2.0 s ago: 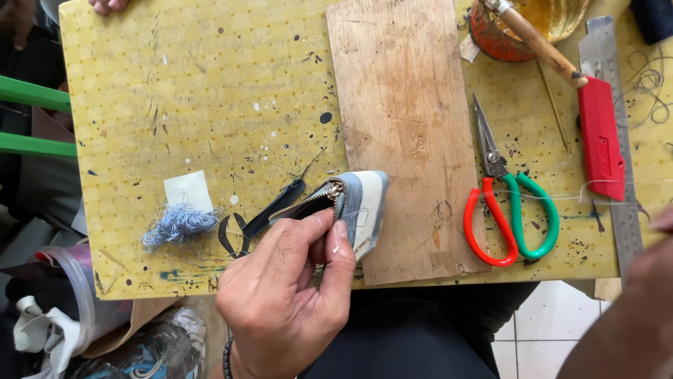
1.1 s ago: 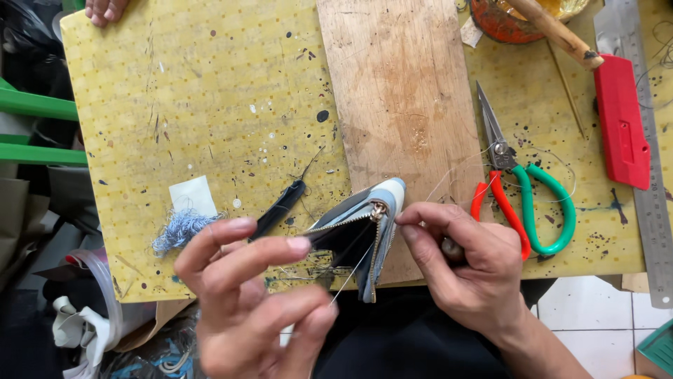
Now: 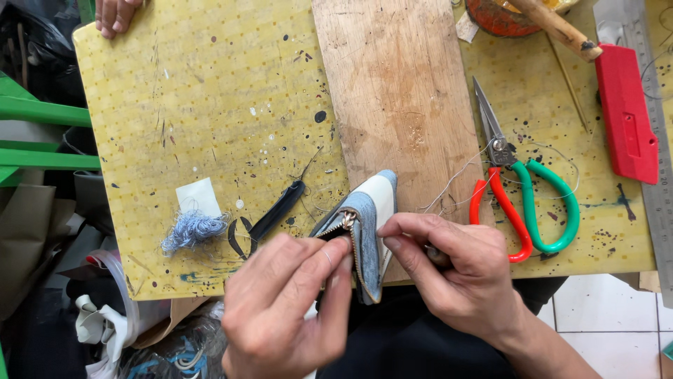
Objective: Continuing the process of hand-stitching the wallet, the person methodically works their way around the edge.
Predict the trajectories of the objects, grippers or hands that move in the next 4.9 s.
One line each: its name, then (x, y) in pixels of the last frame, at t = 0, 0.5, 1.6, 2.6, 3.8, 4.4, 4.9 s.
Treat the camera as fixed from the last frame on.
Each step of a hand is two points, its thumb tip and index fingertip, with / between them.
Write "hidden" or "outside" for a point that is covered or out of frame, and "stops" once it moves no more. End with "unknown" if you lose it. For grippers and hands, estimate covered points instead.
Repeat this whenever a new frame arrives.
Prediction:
blue and white zip wallet: (365, 226) (414, 298) (404, 265) (405, 256) (401, 244) (404, 240) (400, 238)
sewing needle with thread: (379, 234) (435, 244) (410, 257) (412, 245) (388, 254) (396, 250) (385, 254)
wooden-handled awl: (437, 255) (497, 276) hidden hidden hidden hidden hidden
left hand: (347, 265)/(348, 249) (376, 281)/(384, 262) (378, 254)/(392, 241) (380, 243)/(395, 230) (366, 264)/(383, 219) stops
right hand: (392, 247)/(389, 238) (438, 258)/(445, 239) (426, 278)/(424, 259) (429, 264)/(428, 250) (408, 272)/(403, 261) (412, 270)/(409, 255) (405, 271)/(401, 260)

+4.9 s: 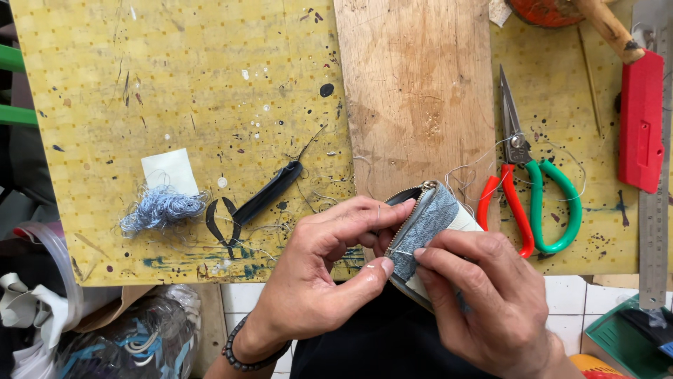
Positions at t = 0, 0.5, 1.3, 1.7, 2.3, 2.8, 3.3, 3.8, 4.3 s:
blue and white zip wallet: (429, 237) (450, 227) (435, 245) (433, 248) (434, 262) (417, 205) (413, 210) (412, 206) (402, 213)
sewing needle with thread: (406, 253) (400, 260) (421, 249) (419, 252) (461, 242) hidden hidden hidden hidden
wooden-handled awl: hidden hidden hidden hidden (493, 275) (446, 285) (508, 250) (435, 296) (507, 265)
left hand: (393, 264)/(416, 211) (414, 279)/(441, 250) (402, 258)/(425, 219) (396, 262)/(420, 221) (400, 281)/(420, 233) (405, 269)/(420, 229) (401, 261)/(410, 229) (406, 273)/(414, 244) (376, 249)/(380, 220)
right hand: (427, 272)/(425, 260) (425, 279)/(425, 261) (439, 269)/(437, 255) (438, 268)/(435, 260) (452, 277)/(475, 251) (439, 263)/(435, 250) (469, 223)/(477, 222) (427, 274)/(440, 248) (466, 247)/(464, 254)

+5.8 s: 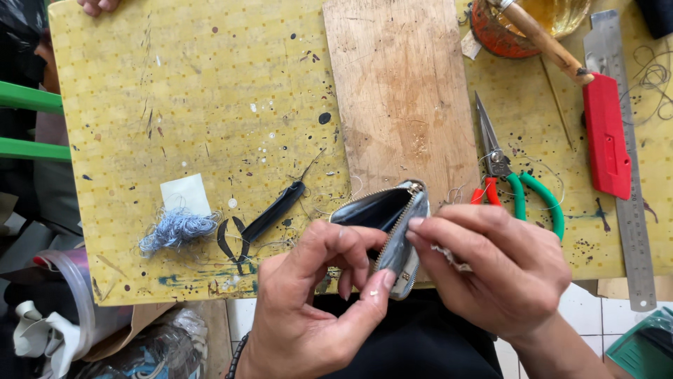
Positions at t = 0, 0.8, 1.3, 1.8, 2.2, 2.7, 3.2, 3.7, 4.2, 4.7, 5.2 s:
blue and white zip wallet: (391, 230) (403, 240) (389, 234) (386, 232) (390, 234) (388, 234) (384, 242) (392, 234) (400, 227) (403, 233) (399, 252)
sewing needle with thread: hidden hidden (403, 235) (388, 232) (394, 232) (401, 222) (409, 212) (395, 243) (413, 248) (447, 275) (431, 277)
wooden-handled awl: (454, 259) (445, 257) (440, 255) (425, 252) (432, 247) (441, 241) (450, 235) hidden hidden hidden hidden
left hand: (392, 284)/(376, 264) (397, 239)/(388, 237) (363, 231)/(369, 222) (369, 235)/(374, 226) (373, 243)/(378, 230) (374, 245)/(380, 232) (369, 229)/(363, 220) (368, 249)/(374, 226) (402, 269)/(404, 239) (431, 302)/(437, 268) (355, 284)/(373, 275)
right hand: (413, 239)/(425, 231) (427, 272)/(451, 232) (415, 265)/(416, 234) (400, 254)/(404, 240) (415, 257)/(420, 236) (400, 239)/(404, 232) (450, 255)/(430, 216) (413, 276)/(404, 244) (433, 274)/(428, 256) (455, 279)/(453, 279) (454, 275)/(465, 276)

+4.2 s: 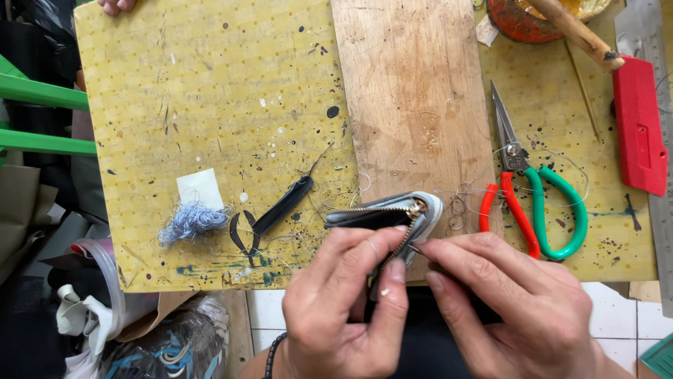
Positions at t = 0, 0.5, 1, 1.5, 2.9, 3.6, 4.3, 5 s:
blue and white zip wallet: (400, 226) (404, 232) (399, 251) (397, 240) (415, 229) (417, 229) (413, 237) (428, 234)
sewing needle with thread: (413, 248) (449, 276) (435, 277) hidden hidden (463, 319) (426, 270) (459, 243)
left hand: (399, 270)/(401, 239) (430, 304)/(437, 269) (350, 284)/(369, 276) (391, 313)/(404, 302) (418, 259)/(414, 249) (405, 262)/(416, 250) (428, 285)/(405, 269) (401, 281)/(393, 321)
right hand: (434, 275)/(429, 256) (457, 281)/(456, 281) (459, 276)/(470, 277) (464, 286)/(464, 277) (450, 309)/(454, 286) (511, 333)/(500, 335) (464, 286)/(459, 265) (632, 266)/(614, 240)

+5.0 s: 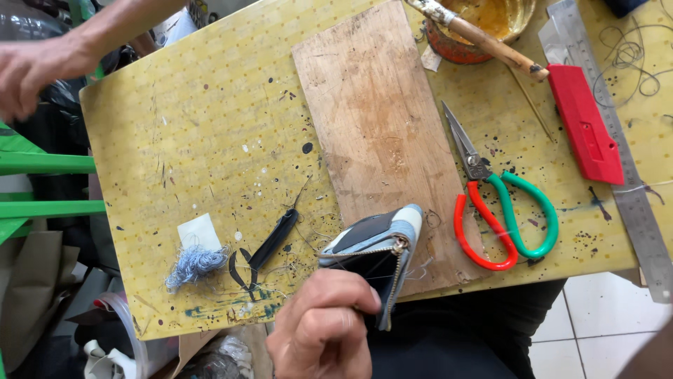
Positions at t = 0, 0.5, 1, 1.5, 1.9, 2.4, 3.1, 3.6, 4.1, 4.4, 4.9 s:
blue and white zip wallet: (376, 253) (375, 250) (380, 256) (385, 253) (378, 257) (358, 245) (353, 245) (358, 245) (361, 247) (366, 248) (375, 257)
sewing needle with thread: (421, 255) (440, 239) (404, 275) (406, 277) (401, 291) (374, 273) (359, 274) (373, 277) (391, 285) hidden hidden
wooden-handled awl: hidden hidden hidden (473, 304) (473, 316) (438, 289) hidden hidden hidden hidden hidden
left hand: (354, 299)/(353, 336) (377, 291)/(386, 278) (371, 301)/(371, 305) (378, 293)/(378, 288) (382, 294)/(375, 295) (372, 310)/(355, 282) (342, 287)/(341, 267) (359, 290)/(356, 270) (379, 292)/(379, 278) (390, 298)/(390, 281) (347, 317)/(361, 299)
right hand: (580, 257)/(559, 234) (452, 252)/(453, 246) (410, 283)/(414, 275) (423, 293)/(416, 282) (419, 306)/(413, 293) (392, 287)/(385, 275) (380, 302)/(371, 279) (394, 301)/(381, 281) (410, 300)/(400, 283) (417, 302)/(410, 296) (445, 296)/(445, 281)

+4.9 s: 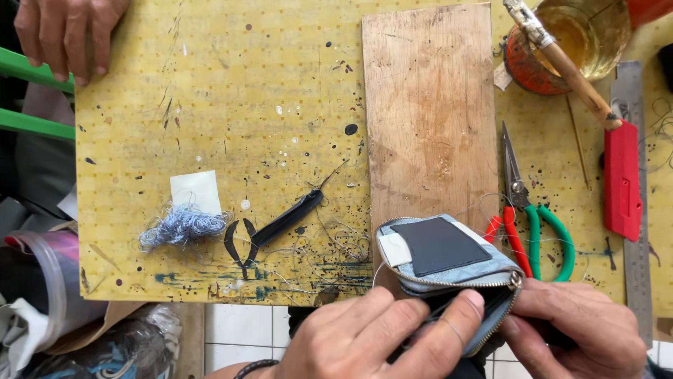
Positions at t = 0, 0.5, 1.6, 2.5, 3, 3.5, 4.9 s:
blue and white zip wallet: (447, 268) (438, 262) (451, 260) (445, 259) (433, 239) (447, 236) (447, 241)
sewing needle with thread: hidden hidden (479, 293) (465, 312) (472, 264) (476, 230) (453, 268)
wooden-handled awl: hidden hidden hidden (530, 349) hidden hidden (503, 296)
left hand: (441, 332)/(465, 316) (463, 365)/(476, 361) (469, 325)/(450, 302) (454, 317)/(446, 300) (457, 317)/(451, 286) (461, 304)/(410, 342) (446, 278)/(458, 264)
right hand: (499, 321)/(499, 306) (491, 324)/(487, 313) (504, 300)/(503, 291) (485, 350)/(484, 341) (457, 311)/(454, 282) outside (459, 281)/(463, 277)

